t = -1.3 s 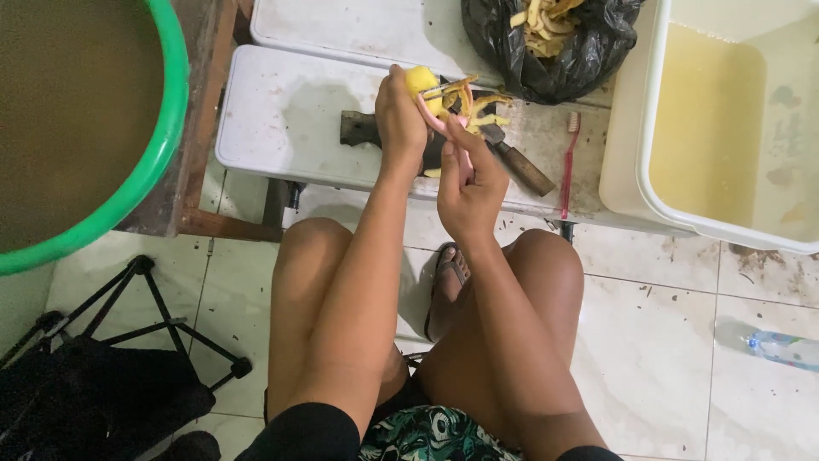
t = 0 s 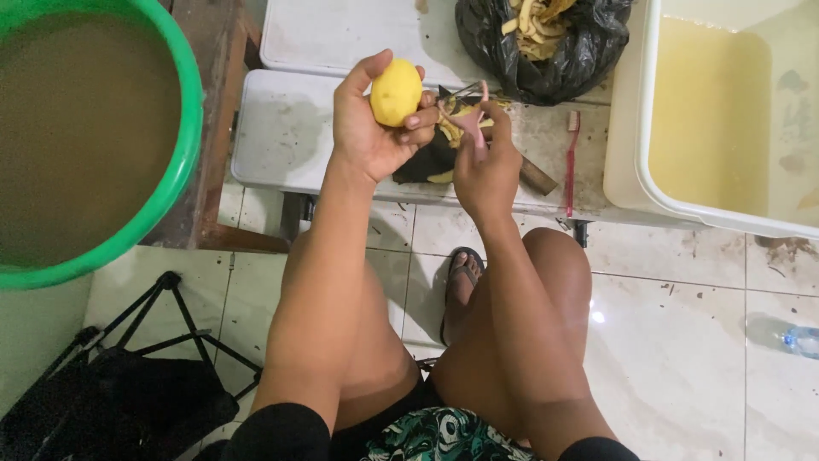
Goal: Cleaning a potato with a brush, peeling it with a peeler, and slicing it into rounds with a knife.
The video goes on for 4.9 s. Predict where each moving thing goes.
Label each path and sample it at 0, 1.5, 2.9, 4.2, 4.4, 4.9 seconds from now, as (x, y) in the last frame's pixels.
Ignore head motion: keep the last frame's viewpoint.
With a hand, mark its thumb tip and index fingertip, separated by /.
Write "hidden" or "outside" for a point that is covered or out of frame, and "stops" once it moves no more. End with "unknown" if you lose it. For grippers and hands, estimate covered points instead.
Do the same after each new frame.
peeled yellow potato: (395, 92) (439, 101) hidden (690, 116) (711, 111) (618, 54)
pink peeler: (468, 123) (527, 118) (545, 129) stops
left hand: (390, 58)/(419, 77) (436, 53)/(445, 59) (516, 67)/(516, 60) (448, 68)/(443, 61) (432, 58)/(433, 52) (515, 56)/(496, 58)
right hand: (471, 134)/(482, 106) (541, 110)/(553, 95) (680, 120)/(679, 133) (676, 124)/(697, 102) (698, 112)/(726, 98) (620, 57)/(646, 25)

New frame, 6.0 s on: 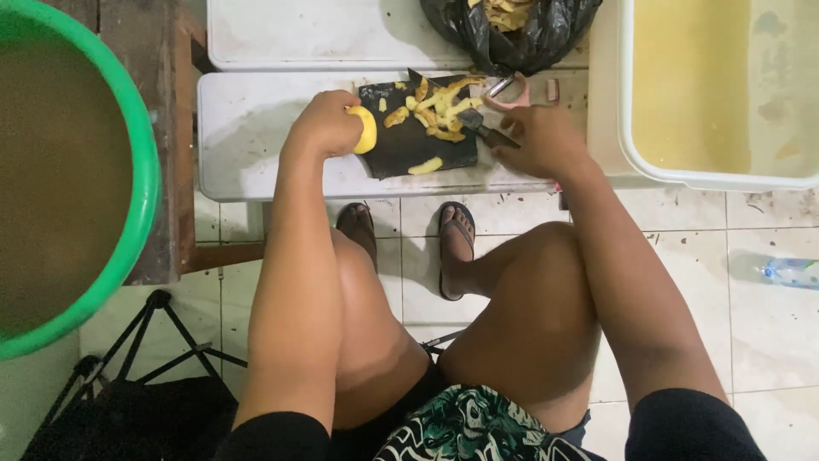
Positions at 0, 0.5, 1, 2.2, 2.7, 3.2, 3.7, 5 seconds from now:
wooden-handled knife: (476, 123) (476, 123) (476, 123) (476, 123) (472, 125) (469, 126) (488, 115) (494, 167)
pile of potato peels: (435, 109) (435, 109) (424, 111) (412, 119) stops
left hand: (353, 126)/(357, 113) (356, 121)/(357, 97) (361, 121)/(357, 93) (361, 121)/(354, 93) (361, 121)/(352, 92) (385, 105)/(374, 78) (425, 130)/(429, 111) (375, 107)/(386, 71)
right hand: (495, 150)/(501, 128) (483, 105)/(482, 82) (443, 135)/(439, 88) outside (436, 125)/(419, 107) (498, 145)/(487, 116) (537, 133)/(525, 108) (534, 173)/(517, 166)

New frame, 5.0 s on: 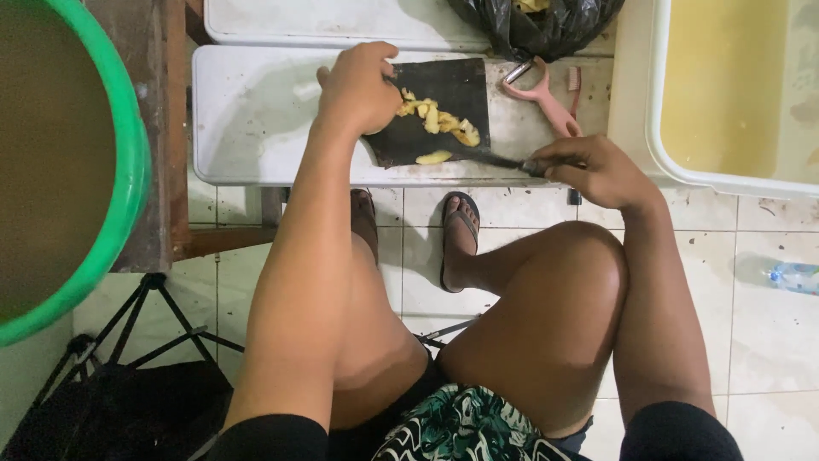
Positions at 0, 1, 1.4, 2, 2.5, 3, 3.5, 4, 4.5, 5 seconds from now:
wooden-handled knife: (505, 161) (505, 166) (505, 134) (449, 144) (462, 145) (515, 117) (501, 150) (508, 133) (501, 126) (501, 126)
pile of potato peels: (438, 118) (438, 118) (433, 102) (452, 104) (452, 104) (458, 102) (468, 128) (462, 125) (454, 101) (481, 85)
left hand: (382, 91)/(396, 52) (389, 75)/(383, 50) (387, 70)/(382, 50) (395, 106)/(383, 73) (377, 114)/(381, 73) (431, 103)/(428, 87) (464, 124)/(450, 91) (452, 102)/(462, 96) (459, 85)/(457, 67) (484, 72)/(475, 34)
right hand: (549, 171)/(530, 162) (552, 167)/(534, 165) (554, 154)/(539, 151) (481, 172)/(480, 183) (487, 178)/(490, 179) (542, 147)/(533, 152) (519, 164)/(517, 181) (532, 146)/(522, 152) (516, 129)/(523, 102) (483, 79)/(480, 54)

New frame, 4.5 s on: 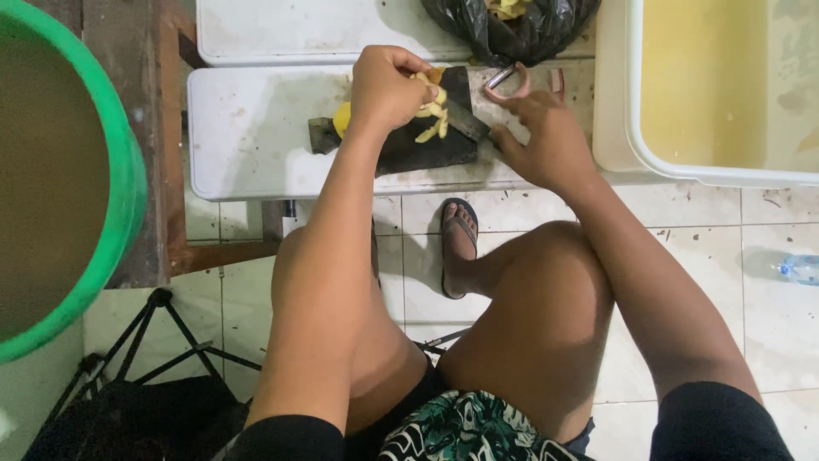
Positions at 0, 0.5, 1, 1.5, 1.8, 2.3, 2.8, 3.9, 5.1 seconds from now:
peeled yellow potato: (344, 119) (344, 119) (344, 119) (344, 119) (344, 119) (344, 119) (344, 119) (344, 119) (362, 124)
pile of potato peels: (433, 108) (457, 90) outside hidden hidden hidden hidden hidden hidden
few small potato peel scraps: hidden hidden (378, 111) (378, 111) (378, 111) (375, 126) (346, 116) hidden hidden
left hand: (436, 92)/(433, 75) (457, 78)/(448, 42) (504, 33)/outside outside outside/(337, 26) outside/(357, 12) outside/(341, 22) outside/(334, 23) (371, 150)/(361, 107)
right hand: (495, 131)/(501, 105) (457, 85)/(453, 60) outside unknown

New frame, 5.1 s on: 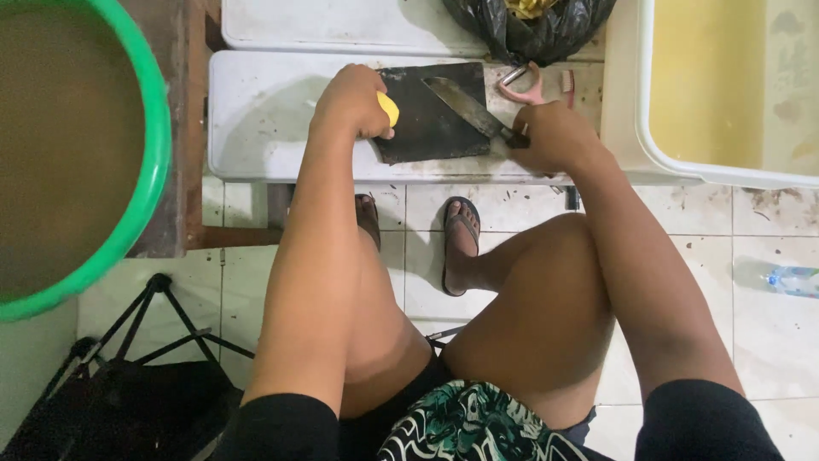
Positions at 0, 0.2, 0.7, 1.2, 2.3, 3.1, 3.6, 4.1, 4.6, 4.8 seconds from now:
peeled yellow potato: (385, 110) (394, 116) (417, 110) (419, 112) (420, 113) (420, 113) (420, 112) (419, 108) (406, 102) (407, 109)
wooden-handled knife: (486, 122) (486, 123) (471, 151) (437, 154) (440, 150) (439, 162) (430, 130) (432, 157) (432, 159) (458, 157)
cut potato half: hidden hidden hidden hidden hidden hidden hidden hidden (427, 106) (459, 103)
left hand: (390, 137)/(382, 96) (395, 135)/(399, 100) (408, 106)/(411, 89) (409, 103)/(407, 95) (407, 112)/(405, 107) (407, 113)/(404, 108) (405, 105)/(406, 103) (401, 105)/(401, 101) (401, 105)/(397, 97) (392, 117)/(394, 118)
right hand: (509, 152)/(518, 135) (505, 150)/(529, 157) (465, 187)/(470, 171) (438, 189)/(449, 163) (436, 188)/(448, 161) (433, 198)/(447, 176) (426, 163)/(432, 159) (426, 191)/(437, 182) (431, 192)/(438, 186) (455, 191)/(459, 187)

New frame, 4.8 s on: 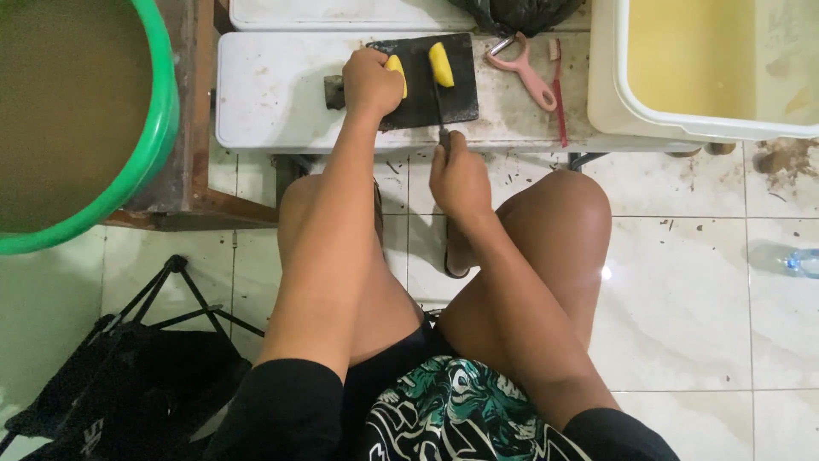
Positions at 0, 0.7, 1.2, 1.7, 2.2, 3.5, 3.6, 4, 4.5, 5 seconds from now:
peeled yellow potato: (395, 76) (409, 75) (398, 106) (402, 92) (405, 92) stops
wooden-handled knife: (439, 110) (446, 108) (426, 119) (419, 106) (417, 110) (410, 114) (412, 122) (425, 137) (423, 135) (411, 142)
cut potato half: (442, 64) (438, 64) (438, 64) (438, 64) (438, 64) (438, 64) (438, 64) (438, 64) (435, 54) (438, 14)
left hand: (383, 85)/(382, 84) (398, 89)/(414, 71) (385, 109)/(382, 99) (389, 100)/(388, 92) (387, 95)/(393, 102) (392, 91)/(388, 93) (391, 89)/(387, 94) (388, 87)/(383, 88) (445, 78)/(415, 66) (445, 53)/(424, 3)
right hand: (441, 150)/(446, 148) (445, 139)/(449, 145) (427, 152)/(431, 155) (422, 138)/(425, 144) (421, 146)/(428, 135) (413, 151)/(419, 155) (414, 160)/(422, 163) (434, 172)/(440, 181) (428, 167)/(434, 172) (419, 171)/(425, 165)

